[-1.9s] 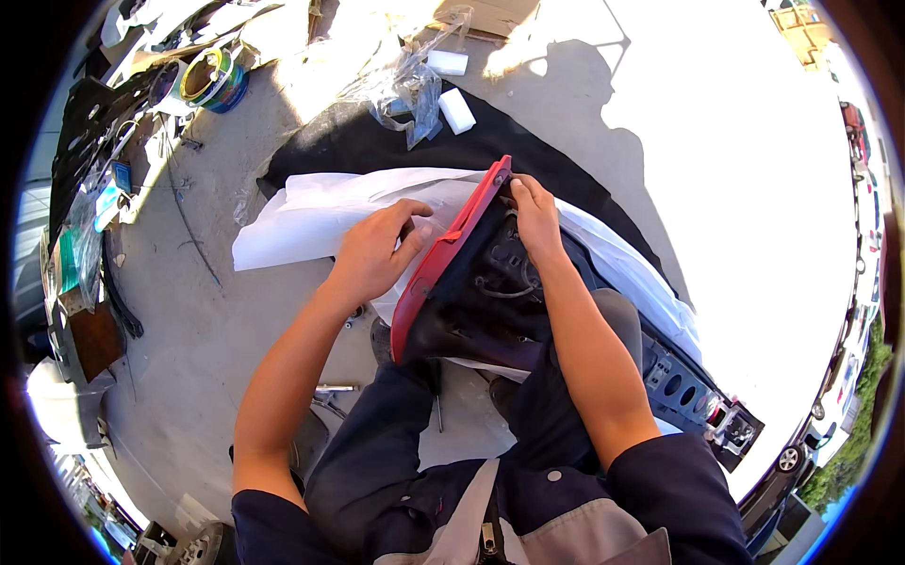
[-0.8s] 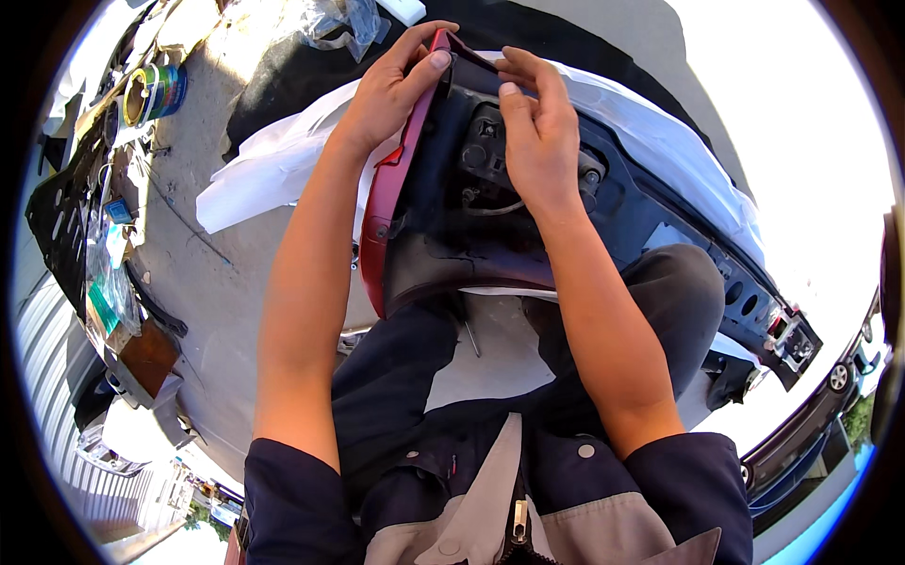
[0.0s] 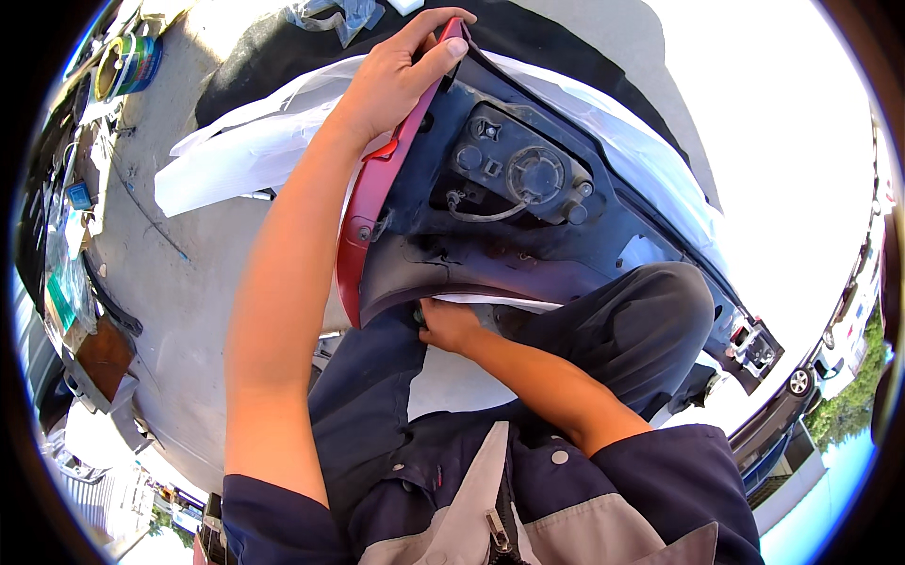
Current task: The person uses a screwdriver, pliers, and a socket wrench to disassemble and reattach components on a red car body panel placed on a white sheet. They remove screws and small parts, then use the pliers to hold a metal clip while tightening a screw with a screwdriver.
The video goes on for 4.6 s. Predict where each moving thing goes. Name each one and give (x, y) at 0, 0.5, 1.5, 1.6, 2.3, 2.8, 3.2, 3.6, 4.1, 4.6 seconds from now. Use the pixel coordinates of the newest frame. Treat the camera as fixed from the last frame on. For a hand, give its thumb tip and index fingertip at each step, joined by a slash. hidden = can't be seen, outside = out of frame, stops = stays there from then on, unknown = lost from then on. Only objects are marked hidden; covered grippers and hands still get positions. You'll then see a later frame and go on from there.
red car bumper panel: (552, 205) (567, 201) (559, 168) (557, 165) (535, 148) (535, 156) stops
green and black screwdriver: (420, 316) (590, 266) (562, 230) (561, 229) (539, 257) (528, 270) (520, 274) (516, 277) stops
left hand: (464, 47)/(469, 22) (454, 52)/(462, 30) (465, 64)/(467, 35) (467, 65)/(468, 36) (477, 77)/(475, 50) (471, 86)/(471, 61) (466, 88)/(468, 66) (458, 97)/(462, 75) (462, 108)/(462, 75) (455, 111)/(461, 70)
right hand: (427, 330)/(428, 312) (590, 296)/(617, 261) (589, 262)/(578, 217) (588, 261)/(576, 217) (543, 279)/(528, 270) (528, 295)/(513, 282) (522, 301)/(509, 286) (519, 305)/(505, 287) stops

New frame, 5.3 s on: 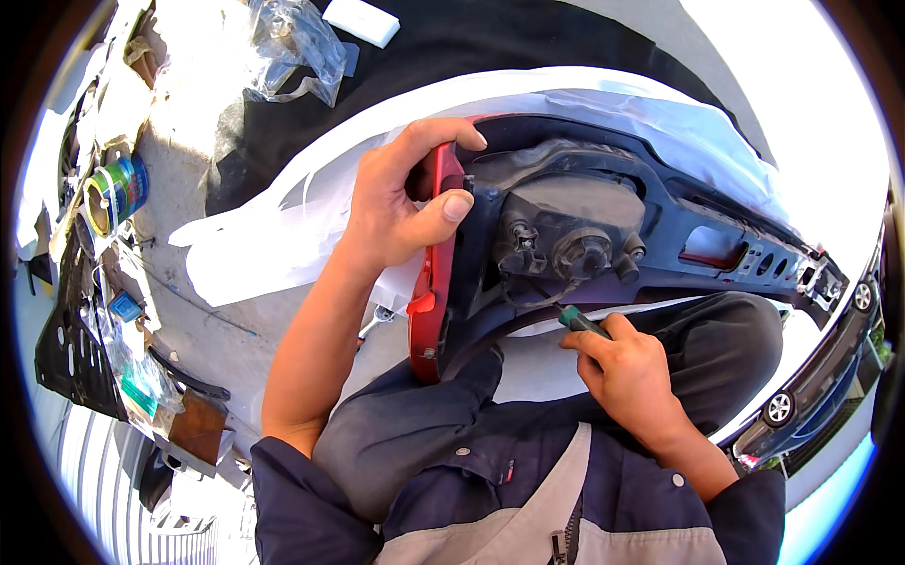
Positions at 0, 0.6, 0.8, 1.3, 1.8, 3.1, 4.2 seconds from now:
red car bumper panel: (597, 237) (605, 239) (606, 240) (594, 244) (589, 251) (607, 250) (567, 238)
left hand: (476, 206)/(469, 140) (458, 179)/(455, 134) (449, 194)/(448, 134) (449, 196)/(445, 134) (437, 199)/(452, 131) (475, 196)/(455, 119) (428, 456)/(418, 444)
right hand: (585, 356)/(572, 342) (583, 347)/(569, 337) (577, 353)/(564, 340) (574, 355)/(567, 342) (583, 354)/(571, 341) (599, 329)/(592, 316) (562, 272)/(537, 238)

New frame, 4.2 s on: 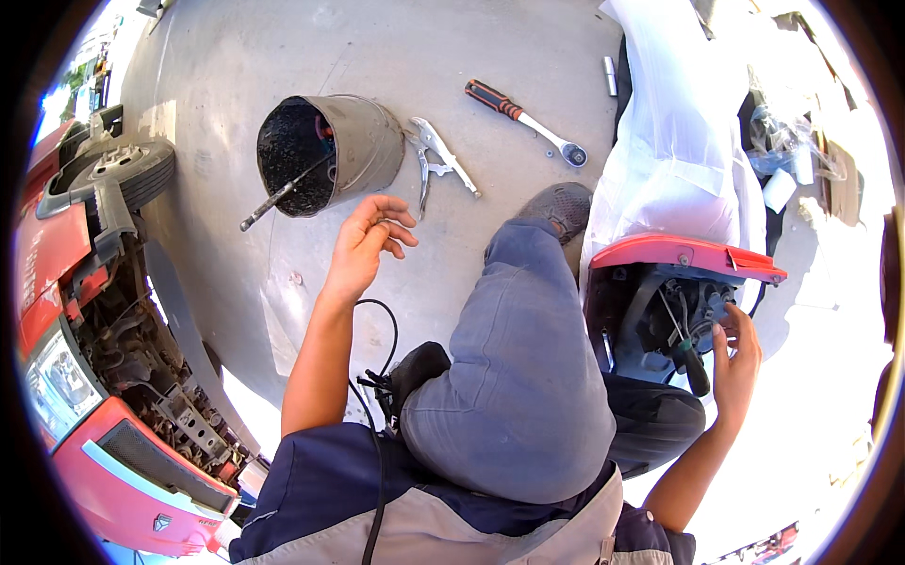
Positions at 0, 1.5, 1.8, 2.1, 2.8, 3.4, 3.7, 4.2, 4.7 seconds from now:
red car bumper panel: (672, 311) (672, 311) (672, 311) (672, 311) (672, 311) (654, 358) (654, 358) (656, 361) (673, 383)
gray-handled screwdriver: hidden (539, 314) (730, 431) (794, 375) (767, 325) (803, 313) (807, 314) (817, 310) (820, 314)
left hand: (389, 227)/(408, 209) (599, 175)/(604, 171) (695, 185)/(699, 187) (776, 220)/(782, 246) (758, 380)/(796, 338) (801, 316)/(822, 308) (797, 319)/(826, 314) (828, 318)/(844, 294) (833, 311)/(848, 309)
right hand: (720, 330)/(729, 310) (534, 344)/(538, 328) (709, 391)/(726, 386) (792, 337)/(792, 340) (762, 300)/(770, 302) (739, 231)/(742, 219) (741, 229)/(744, 217) (744, 241)/(748, 219) (792, 261)/(787, 245)

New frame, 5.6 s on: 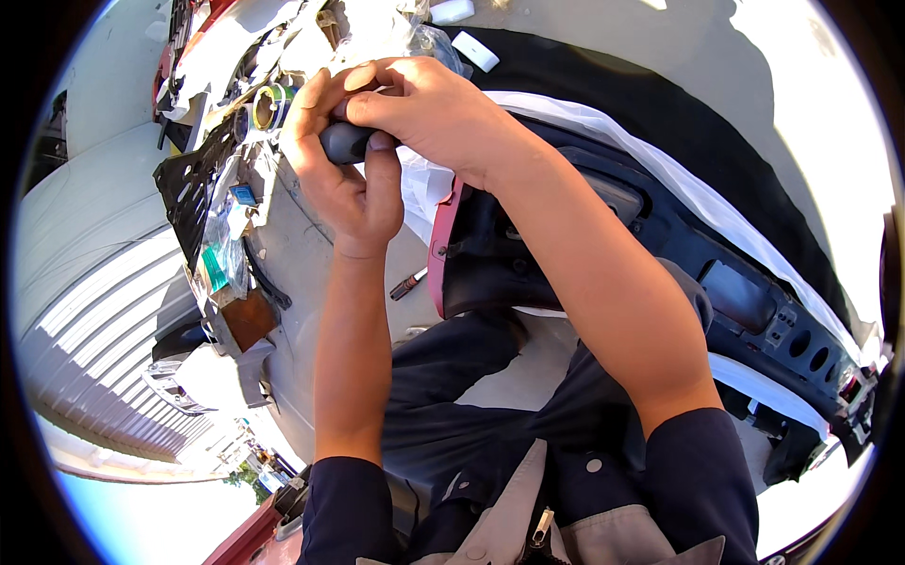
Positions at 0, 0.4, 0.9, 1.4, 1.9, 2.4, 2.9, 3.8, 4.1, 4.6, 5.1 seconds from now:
gray-handled screwdriver: (346, 141) (374, 124) (378, 146) (382, 149) (389, 149) (397, 154) (390, 163) (385, 160) (394, 162) (380, 161) (387, 165)
left hand: (375, 138)/(316, 79) (394, 119)/(351, 53) (351, 154)/(319, 112) (344, 158)/(316, 116) (356, 161)/(329, 119) (368, 163)/(347, 138) (360, 189)/(341, 170) (358, 181)/(345, 147) (367, 188)/(362, 153) (347, 190)/(333, 164) (365, 191)/(349, 168)
right hand: (347, 115)/(338, 114) (381, 81)/(366, 71) (496, 112)/(492, 106) (485, 116)/(482, 117) (472, 120)/(474, 125) (471, 121)/(471, 128) (469, 117)/(463, 125) (472, 106)/(462, 121) (475, 104)/(464, 122) (467, 106)/(465, 124) (471, 116)/(475, 126)

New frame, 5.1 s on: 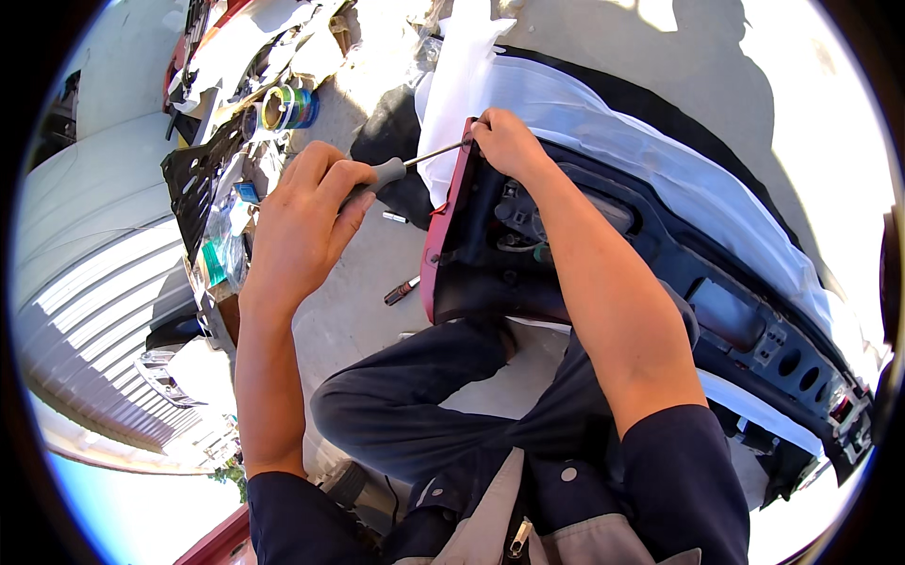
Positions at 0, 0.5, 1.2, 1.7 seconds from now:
gray-handled screwdriver: (389, 171) (385, 163) (371, 144) (385, 183)
left hand: (367, 193)/(354, 171) (306, 163)/(319, 156) (304, 134)/(324, 123) (288, 217)/(323, 183)

